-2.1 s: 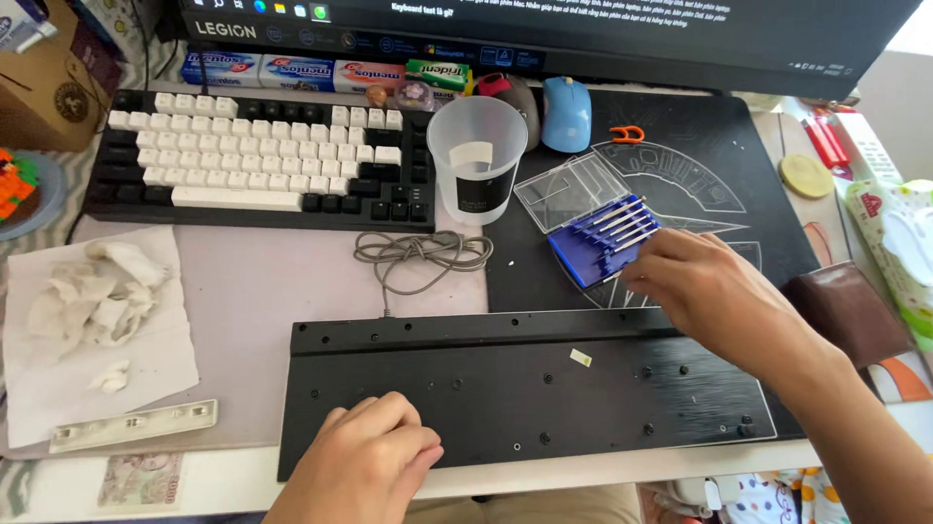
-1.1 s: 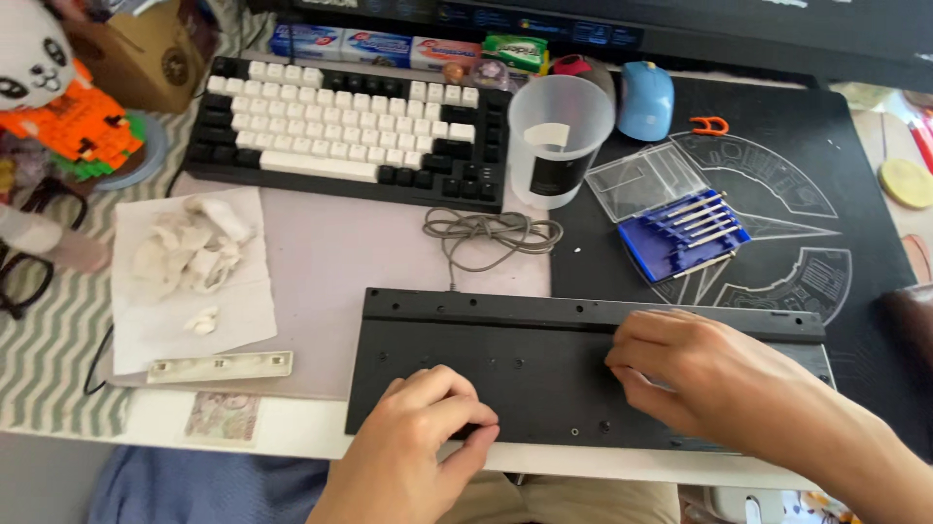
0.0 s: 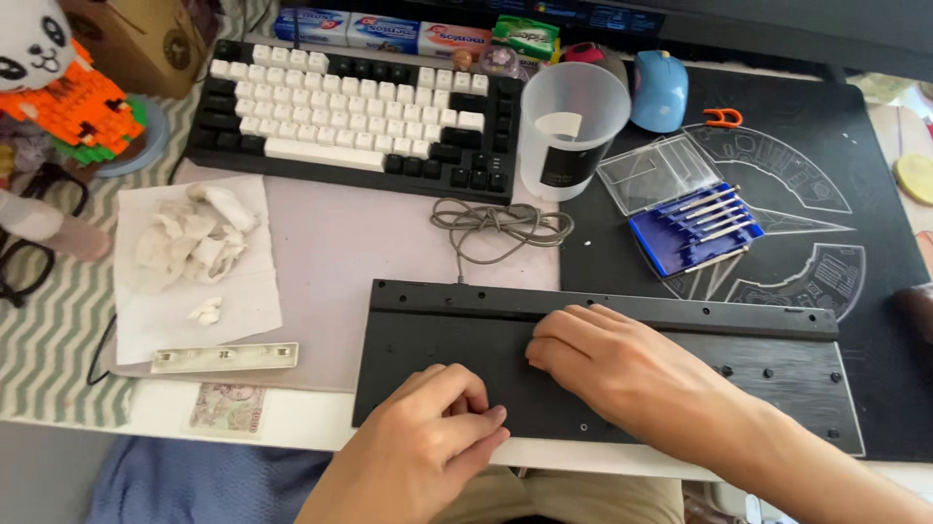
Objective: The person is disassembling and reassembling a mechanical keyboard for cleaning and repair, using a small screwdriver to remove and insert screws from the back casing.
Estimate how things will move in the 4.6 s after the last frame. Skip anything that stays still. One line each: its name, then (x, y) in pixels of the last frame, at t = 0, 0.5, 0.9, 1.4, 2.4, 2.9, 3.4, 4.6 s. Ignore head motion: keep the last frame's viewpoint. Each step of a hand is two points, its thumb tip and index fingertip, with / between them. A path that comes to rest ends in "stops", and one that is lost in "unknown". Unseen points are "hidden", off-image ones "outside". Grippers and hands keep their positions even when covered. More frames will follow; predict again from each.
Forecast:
small silver precision screwdriver: (716, 259) (716, 259) (716, 259) (716, 259) (708, 257) (719, 264) (691, 332) (566, 340)
left hand: (504, 425)/(478, 440) (498, 435)/(499, 415) (488, 433)/(494, 403) (482, 409)/(480, 384) (506, 377)/(499, 372) (533, 379)/(538, 355) (529, 359)/(524, 363) (518, 364)/(525, 363)
right hand: (555, 373)/(538, 364) (568, 379)/(541, 375) (554, 370)/(566, 393) (524, 354)/(553, 372) (717, 267)/(708, 258) (724, 273)/(724, 265) (672, 343)/(662, 332) (562, 350)/(543, 348)

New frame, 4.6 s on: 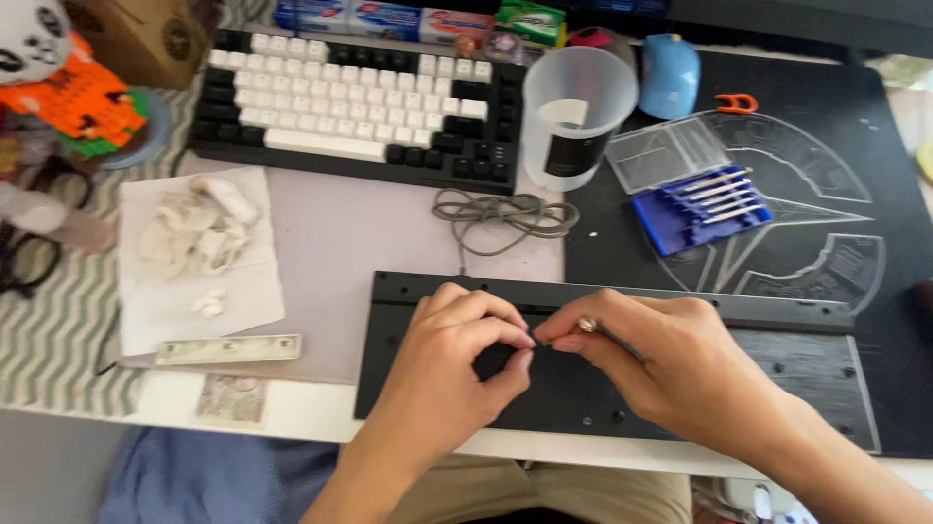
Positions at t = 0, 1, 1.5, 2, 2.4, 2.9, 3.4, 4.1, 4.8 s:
small silver precision screwdriver: (571, 330) (551, 337) (542, 340) (561, 334) (561, 333) (561, 333) (561, 333) (546, 370) (532, 375)
left hand: (523, 354)/(529, 353) (414, 350)/(433, 336) (378, 332)/(400, 323) (548, 353)/(533, 358) (537, 340)/(539, 342) (521, 341)/(537, 340) (538, 352)/(540, 341) (503, 443)/(488, 420) (501, 439)/(492, 424)
right hand: (567, 340)/(548, 338) (502, 360)/(583, 346) (537, 349)/(550, 352) (514, 370)/(584, 346) (574, 324)/(588, 371) (571, 322)/(575, 358) (547, 350)/(547, 342) (521, 392)/(515, 388) (511, 397)/(511, 397)

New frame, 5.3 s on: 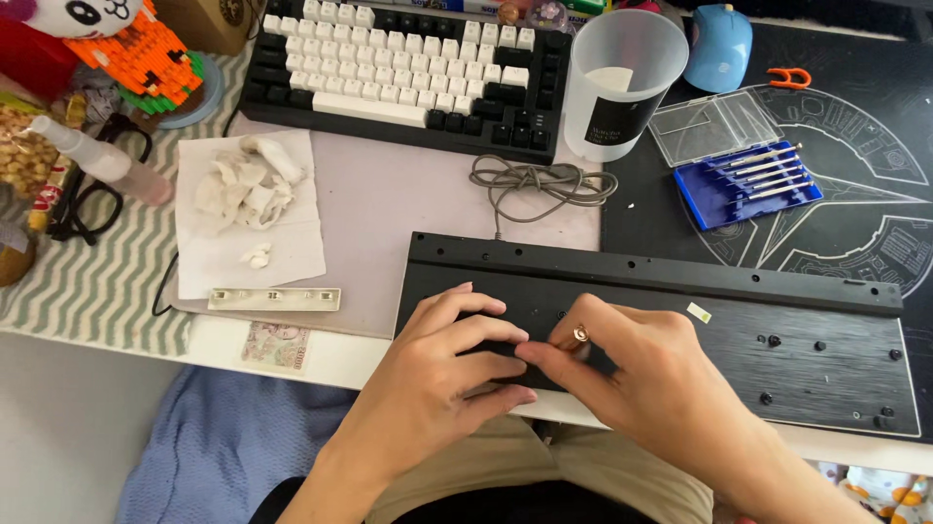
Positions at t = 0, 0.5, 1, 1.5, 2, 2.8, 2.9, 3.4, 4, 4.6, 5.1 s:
small silver precision screwdriver: (577, 336) (563, 363) hidden hidden hidden (620, 330) (679, 339) (677, 383) (670, 386) (654, 385) (654, 385)
left hand: (535, 394)/(528, 371) (534, 395)/(526, 367) (541, 378)/(541, 370) (499, 416)/(492, 315) (460, 401)/(442, 301) (435, 397)/(430, 329) (437, 396)/(431, 332) (555, 427)/(552, 367) (635, 430)/(647, 396) (604, 402)/(644, 393) (594, 401)/(640, 392)
right hand: (530, 363)/(567, 357) (497, 367)/(577, 391) (570, 384)/(571, 392) (502, 375)/(569, 380) (548, 363)/(577, 400) (698, 356)/(624, 346) (765, 356)/(683, 349) (789, 391)/(721, 402) (747, 385)/(737, 428) (721, 391)/(726, 433) (759, 396)/(702, 410)

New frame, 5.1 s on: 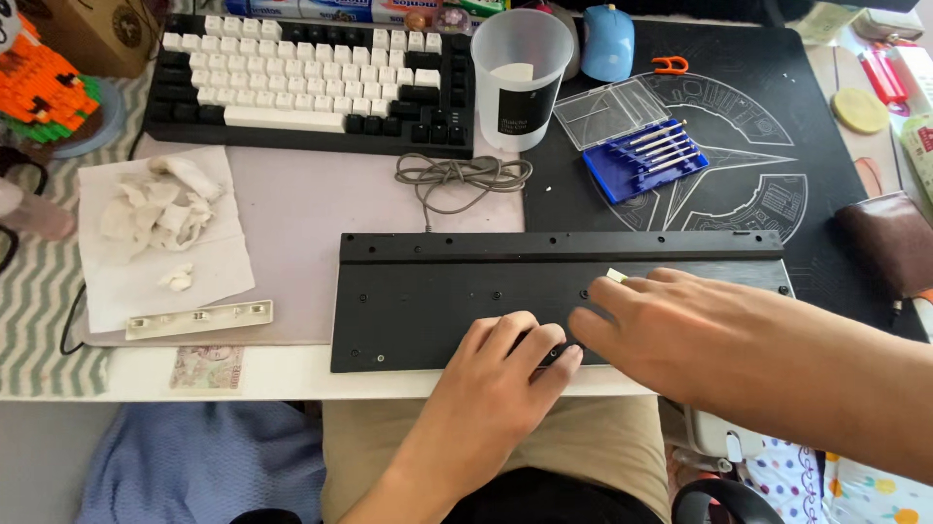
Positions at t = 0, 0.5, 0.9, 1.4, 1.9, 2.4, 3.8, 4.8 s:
small silver precision screwdriver: (584, 346) (586, 347) (585, 346) (583, 346) (596, 343) (735, 341) (708, 337) hidden
left hand: (529, 367)/(568, 350) (518, 365)/(562, 356) (517, 366)/(561, 356) (522, 361)/(560, 356) (516, 362)/(562, 352) (660, 389)/(664, 356) (638, 355)/(682, 339) (674, 364)/(690, 347)
right hand: (670, 339)/(624, 358) (646, 343)/(658, 364) (636, 326)/(653, 370) (660, 367)/(641, 376) (602, 340)/(646, 340) (757, 355)/(746, 349) (742, 355)/(739, 350) (772, 355)/(760, 374)

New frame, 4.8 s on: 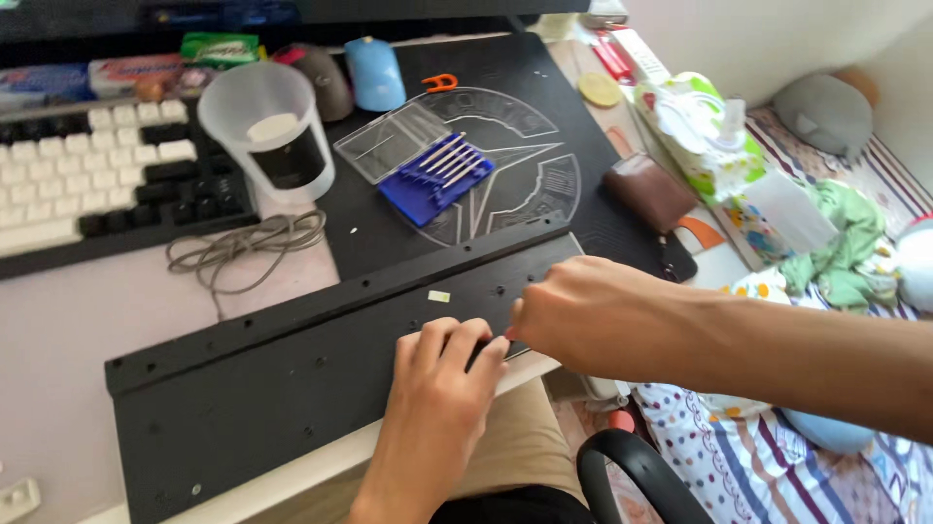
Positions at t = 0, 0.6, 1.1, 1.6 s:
small silver precision screwdriver: hidden (544, 289) (528, 275) (515, 278)
left hand: (494, 364)/(501, 344) (502, 346)/(499, 321) (505, 292)/(505, 290) (502, 290)/(507, 288)
right hand: (568, 323)/(563, 345) (564, 272)/(595, 291) (543, 271)/(547, 273) (548, 268)/(546, 282)

